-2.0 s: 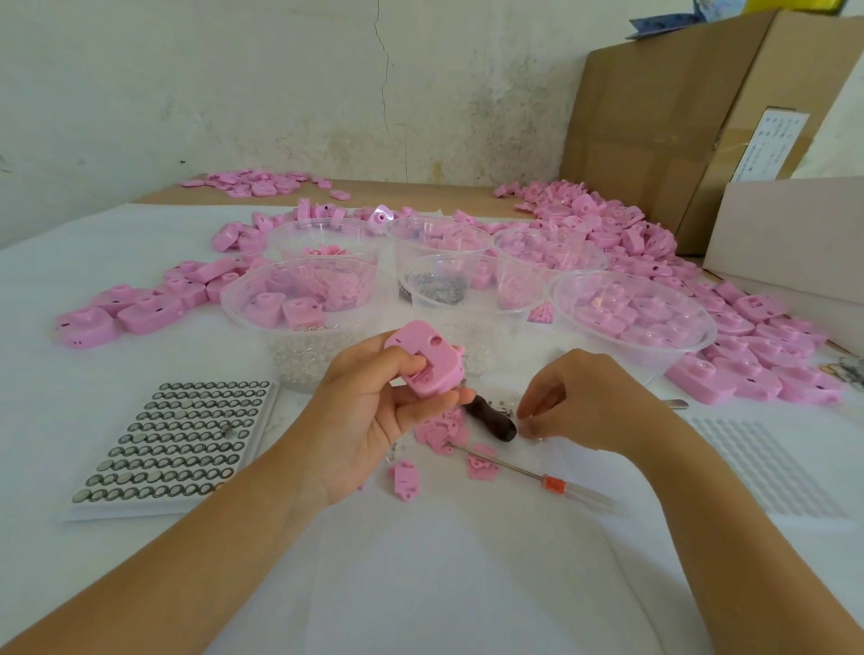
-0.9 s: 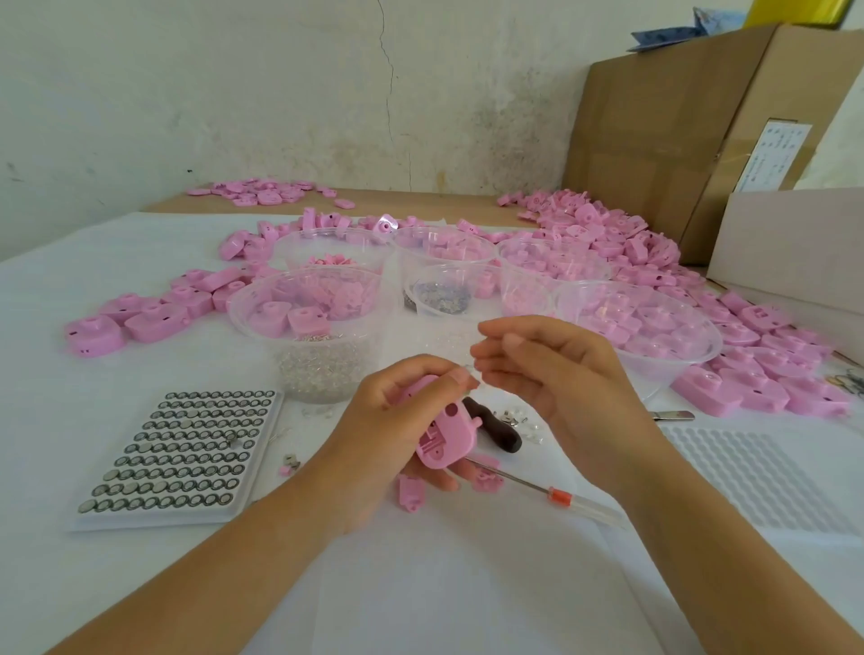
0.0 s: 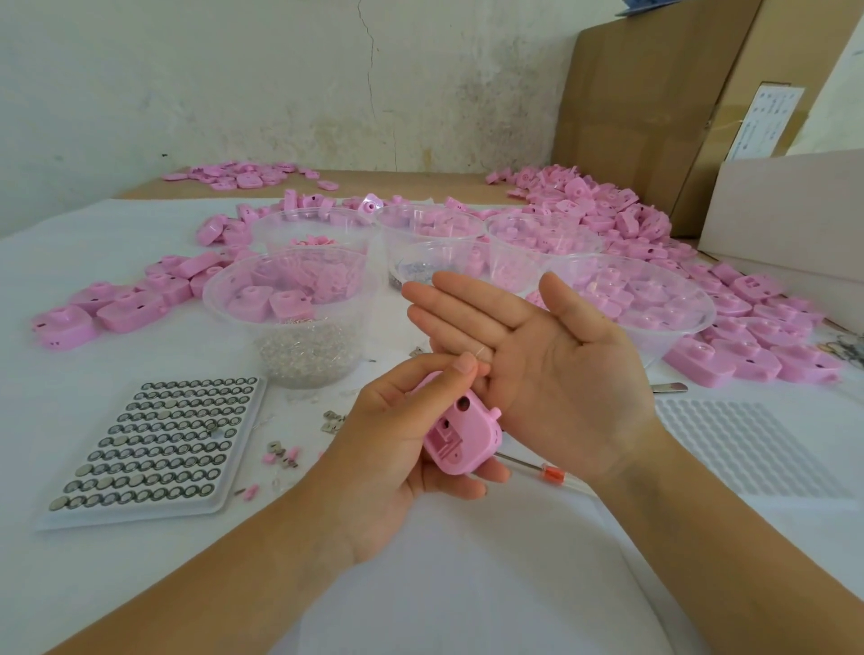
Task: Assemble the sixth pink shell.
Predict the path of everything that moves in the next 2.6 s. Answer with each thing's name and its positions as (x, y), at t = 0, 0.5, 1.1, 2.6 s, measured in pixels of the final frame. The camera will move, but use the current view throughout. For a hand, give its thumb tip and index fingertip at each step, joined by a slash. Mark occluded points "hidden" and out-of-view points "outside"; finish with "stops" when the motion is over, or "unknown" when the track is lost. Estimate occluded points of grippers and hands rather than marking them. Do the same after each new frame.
pink plastic toy camera shell: (459, 428) (440, 409) (445, 386) (413, 352)
awl with dark wooden handle: (482, 406) (482, 406) (482, 406) (527, 324)
tiny clear LED with wire legs: (478, 355) (450, 339) (462, 361) hidden
left hand: (481, 367)/(500, 375) (452, 353)/(472, 362) (435, 360)/(472, 357) (440, 364)/(432, 314)
right hand: (521, 274)/(419, 289) (467, 347)/(459, 347) (471, 349)/(473, 351) (520, 314)/(520, 320)

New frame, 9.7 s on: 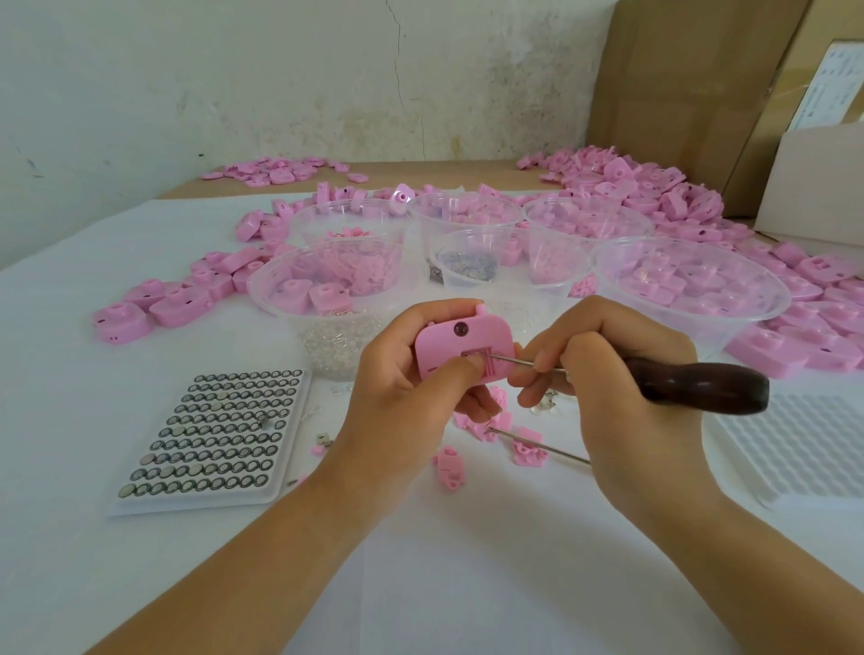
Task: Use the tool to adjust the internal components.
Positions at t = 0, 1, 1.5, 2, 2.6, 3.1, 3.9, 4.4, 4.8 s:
pink plastic toy camera shell: (464, 350) (469, 354) (466, 353) (471, 343) (511, 415) (567, 484) (544, 480) stops
awl with dark wooden handle: (645, 381) (649, 371) (575, 364) (592, 349) (690, 298) (693, 392) (722, 410) (690, 432) (678, 435)
left hand: (490, 361)/(495, 308) (489, 368)/(500, 318) (474, 337)/(503, 325) (506, 355)/(507, 322) (533, 427)/(541, 366) (570, 549)/(573, 483) (553, 512)/(550, 464) (557, 522)/(555, 488) (549, 527)/(552, 489)
right hand: (519, 383)/(521, 394) (543, 337)/(531, 379) (488, 365)/(497, 342) (502, 358)/(498, 313) (608, 242)/(569, 291) (642, 408)/(645, 390) (666, 414)/(711, 428) (631, 456)/(687, 451) (625, 463)/(675, 454)

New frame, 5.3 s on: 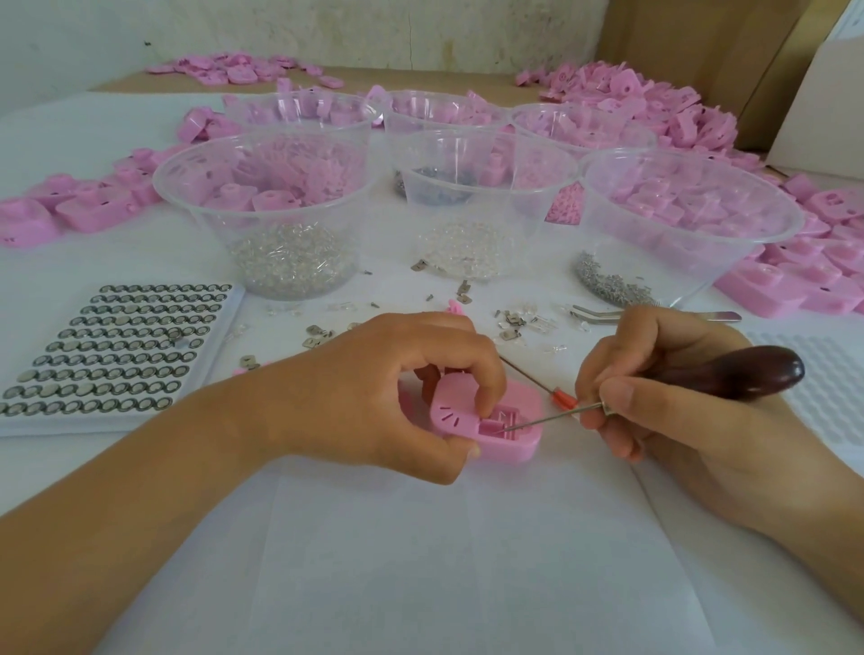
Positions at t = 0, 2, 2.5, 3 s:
awl with dark wooden handle: (668, 388) hidden (682, 453) (688, 451)
left hand: (476, 465)/(499, 425) (499, 467)/(504, 417) (493, 472)/(514, 415) (488, 470)/(519, 415)

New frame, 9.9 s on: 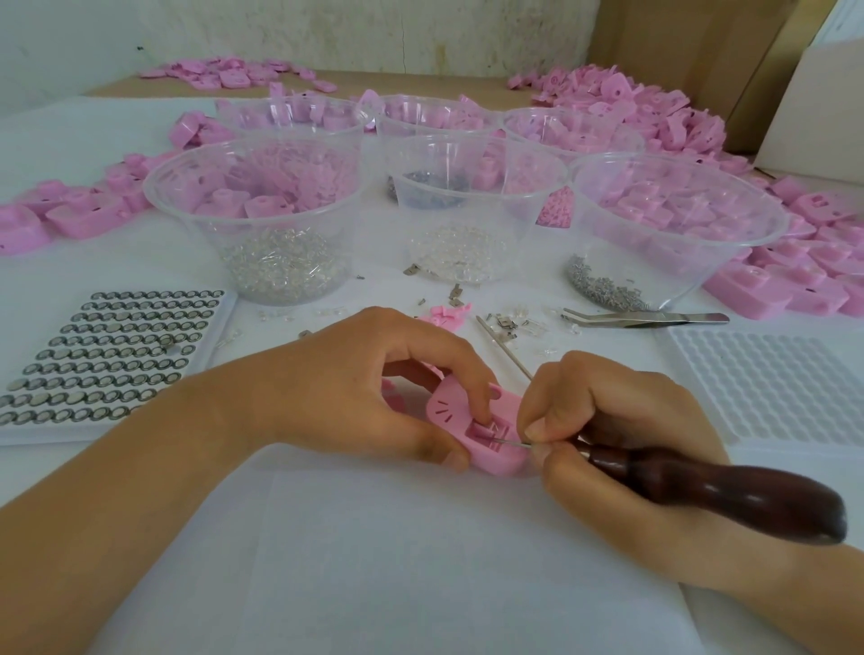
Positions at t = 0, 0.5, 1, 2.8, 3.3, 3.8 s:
pink plastic toy camera shell: (478, 424) (477, 424) (483, 422) (437, 395) stops
awl with dark wooden handle: hidden (657, 466) (697, 464) hidden hidden (625, 413)
left hand: (475, 475)/(516, 431) (471, 472)/(509, 423) (483, 478)/(507, 405) (408, 423)/(452, 395) (427, 439)/(457, 399) (431, 441)/(457, 393)

